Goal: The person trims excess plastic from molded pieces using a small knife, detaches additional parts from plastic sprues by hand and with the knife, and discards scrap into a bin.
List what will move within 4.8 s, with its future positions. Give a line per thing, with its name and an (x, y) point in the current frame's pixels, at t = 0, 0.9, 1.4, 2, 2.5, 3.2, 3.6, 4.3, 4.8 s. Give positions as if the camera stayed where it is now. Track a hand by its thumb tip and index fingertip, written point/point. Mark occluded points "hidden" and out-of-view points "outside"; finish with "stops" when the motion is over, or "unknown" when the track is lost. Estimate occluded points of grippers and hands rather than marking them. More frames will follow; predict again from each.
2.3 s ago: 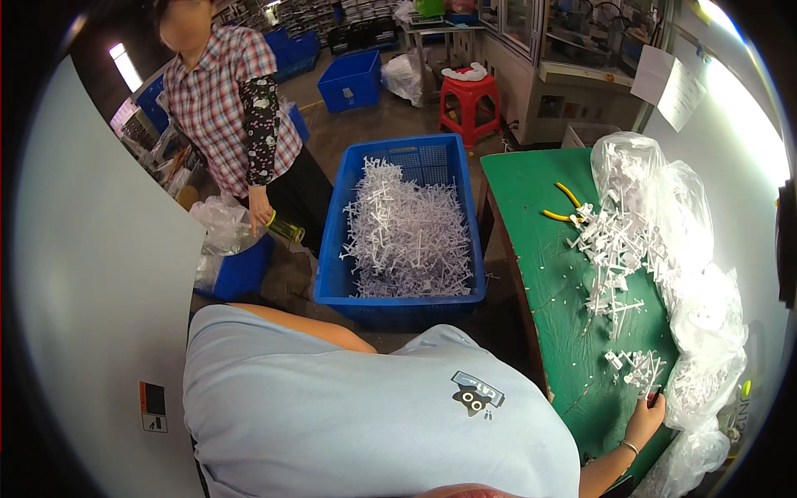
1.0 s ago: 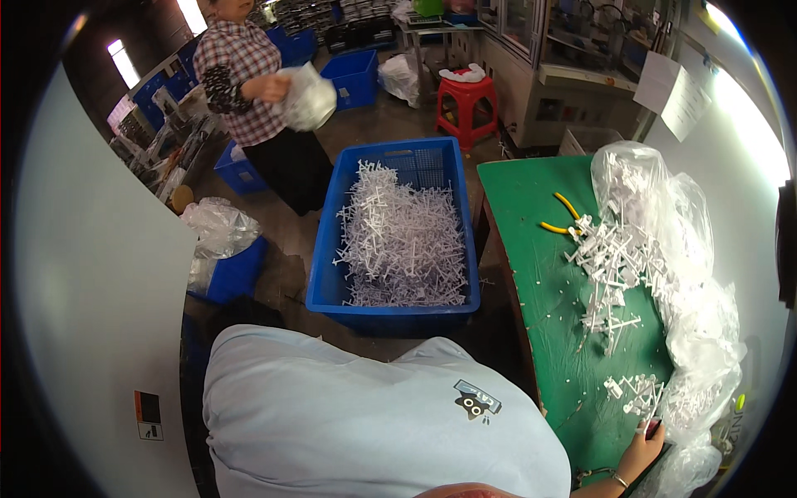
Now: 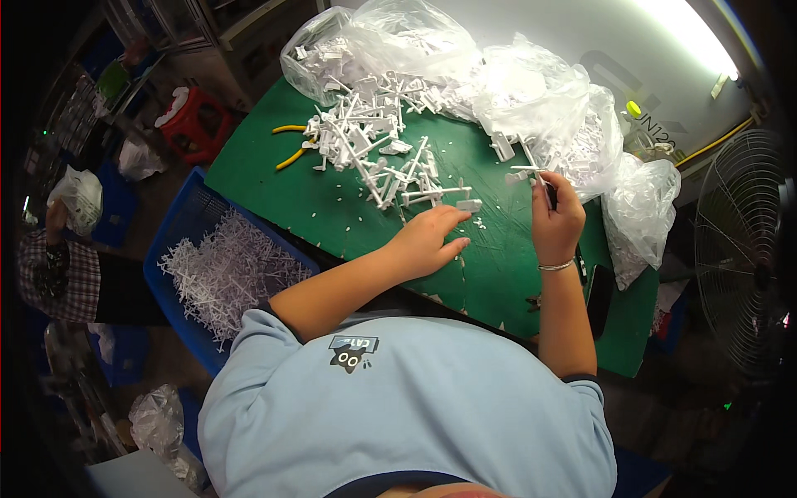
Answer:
white plastic sprue: (533, 167) (490, 184) (544, 207) (529, 233) (518, 243) (527, 236) (528, 235) (524, 234) (519, 246)
rectangular white molded piece: (502, 146) (459, 150) (514, 148) (517, 180) (515, 188) (523, 183) (523, 183) (529, 182) (525, 190)
black utility knife: (552, 195) hidden hidden (545, 197) (530, 206) hidden hidden hidden hidden
left hand: (465, 238)/(469, 218) (465, 153)/(466, 166) (516, 146)/(518, 166) (518, 178)/(517, 197) (516, 188)/(520, 207) (524, 181)/(522, 205) (526, 181)/(522, 206) (526, 181)/(524, 206) (521, 206)/(524, 210)
right hand: (539, 185)/(543, 175) (493, 224)/(501, 215) (569, 189)/(558, 182) (525, 205)/(531, 189) (509, 213)/(522, 208) (524, 202)/(522, 202) (528, 198)/(519, 196) (530, 195)/(519, 197) (519, 208)/(514, 199)

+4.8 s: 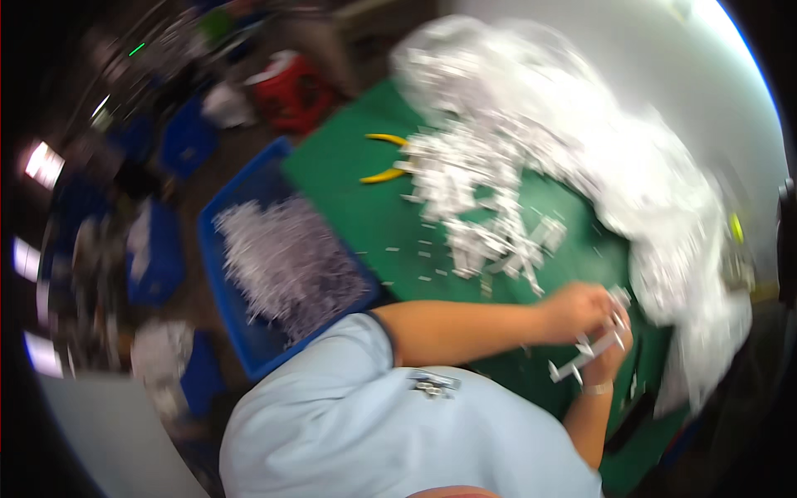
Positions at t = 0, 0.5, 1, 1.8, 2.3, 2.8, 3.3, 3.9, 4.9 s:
white plastic sprue: (588, 354) (620, 351) (619, 354) (589, 363) (604, 349) (609, 357) (606, 353) (583, 317) (580, 319)
rectangular white molded piece: (618, 298) (607, 301) (602, 301) (611, 309) (602, 297) (603, 302) (604, 296) (604, 268) (604, 273)
small white molded piece: hidden (574, 342) (569, 345) (570, 342) (570, 340) (569, 344) (570, 341) (580, 313) (576, 321)
black utility knife: hidden (609, 317) hidden hidden hidden hidden hidden (582, 323) hidden
left hand: (608, 314)/(608, 317) (605, 300)/(604, 318) (599, 301)/(600, 318) (610, 310)/(605, 328) (596, 298)/(600, 312) (599, 295)/(599, 320) (599, 291)/(597, 314) (607, 260)/(587, 290) (608, 266)/(583, 296)
right hand: (606, 316)/(603, 300) (582, 322)/(599, 318) (581, 320)/(587, 318) (598, 327)/(593, 314) (584, 314)/(586, 311) (578, 316)/(582, 321) (579, 314)/(581, 321) (564, 322)/(570, 323) (568, 317)/(570, 328)

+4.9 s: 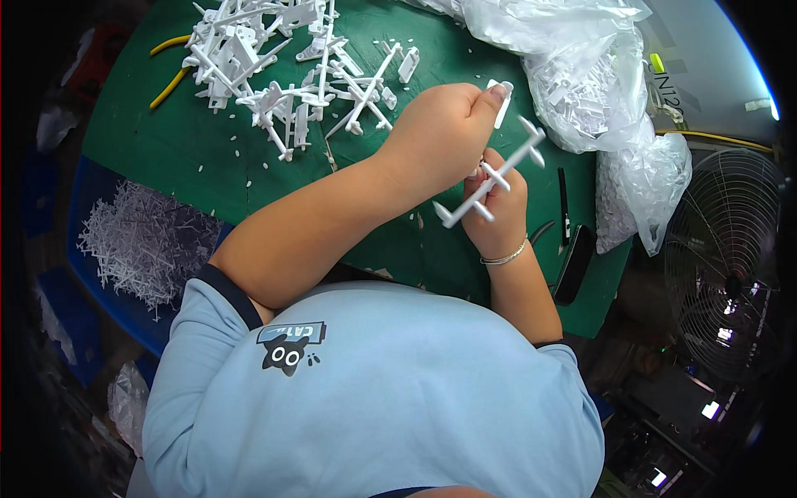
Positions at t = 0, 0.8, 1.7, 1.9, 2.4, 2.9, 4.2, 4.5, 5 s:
white plastic sprue: (493, 179) (563, 228) (563, 228) (563, 228) (471, 184) (485, 207) stops
white plastic sprue with molded parts: (371, 90) (371, 90) (371, 90) (398, 66) (373, 79) (452, 122) (497, 233) (493, 239) (483, 250)
rectangular white molded piece: (499, 100) (520, 121) hidden hidden hidden hidden hidden hidden hidden
small white molded piece: (476, 169) (495, 182) hidden hidden hidden hidden hidden hidden hidden
black utility knife: hidden (515, 190) (677, 183) (687, 199) (455, 149) (551, 153) (523, 171) (518, 178) hidden
left hand: (504, 90)/(476, 135) (522, 117)/(492, 146) (529, 125)/(528, 98) (421, 90)/(417, 62) (381, 61)/(377, 42) (469, 101)/(488, 94) (506, 153)/(496, 178) (506, 159)/(497, 184) (501, 165)/(500, 184)
right hand: (461, 166)/(468, 178) (499, 190)/(501, 187) (671, 177)/(672, 186) (677, 176)/(676, 186) (454, 167)/(459, 145) (529, 149)/(525, 127) (493, 191)/(508, 169) (492, 194)/(497, 181) (480, 196)/(480, 196)

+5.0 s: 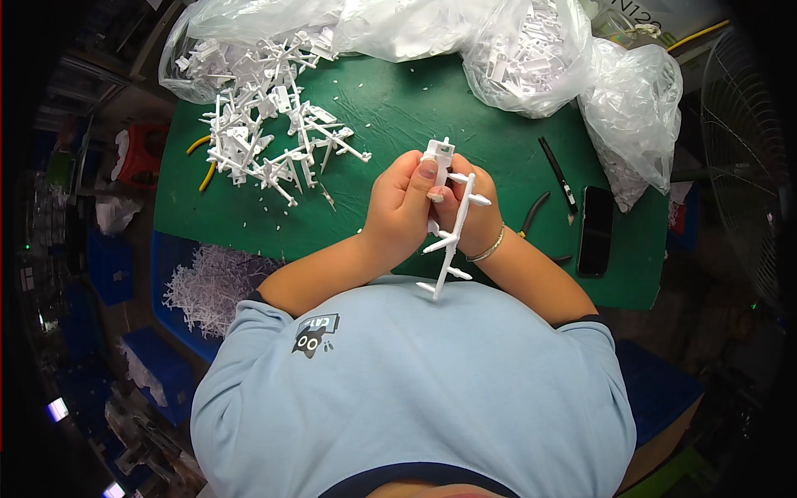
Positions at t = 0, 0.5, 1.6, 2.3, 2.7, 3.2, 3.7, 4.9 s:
white plastic sprue with molded parts: (453, 237) (452, 231) (443, 217) (410, 188) (415, 199) (410, 195) (409, 194) (455, 165)
black utility knife: hidden hidden hidden (542, 162) (517, 152) (512, 154) (513, 159) (491, 177)
left hand: (425, 161)/(444, 176) (425, 154)/(439, 177) (421, 145)/(441, 162) (384, 123)/(398, 146) (394, 132)/(409, 149) (385, 132)/(411, 145) (381, 131)/(401, 153) (422, 98)/(444, 114)
right hand: (418, 192)/(442, 191) (420, 182)/(435, 188) (422, 171)/(428, 180) (537, 148)/(523, 139) (527, 147)/(504, 119) (513, 163)/(498, 120) (508, 165)/(501, 118) (557, 183)/(566, 174)

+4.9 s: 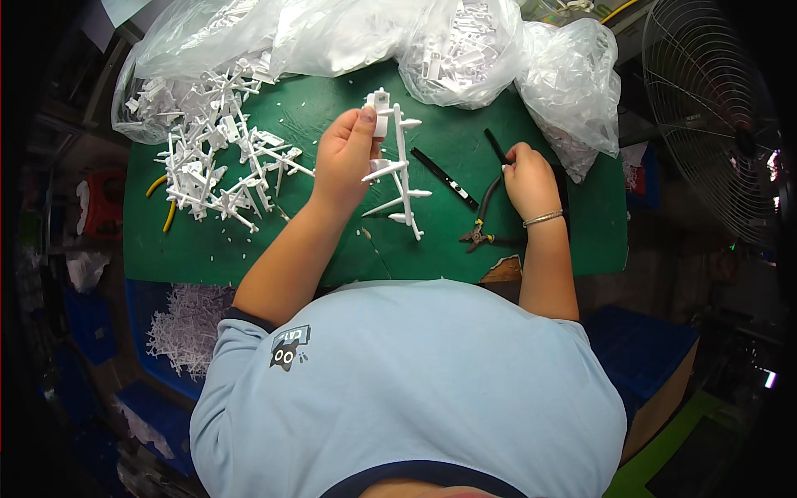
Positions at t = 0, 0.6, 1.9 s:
white plastic sprue with molded parts: (402, 166) (386, 153) (394, 160)
black utility knife: (501, 153) (443, 143) (366, 111)
left hand: (363, 106)/(386, 118) (345, 104)/(365, 127) (353, 113)/(367, 126)
right hand: (507, 167)/(515, 156) (471, 164)/(457, 137) (416, 118)/(402, 103)

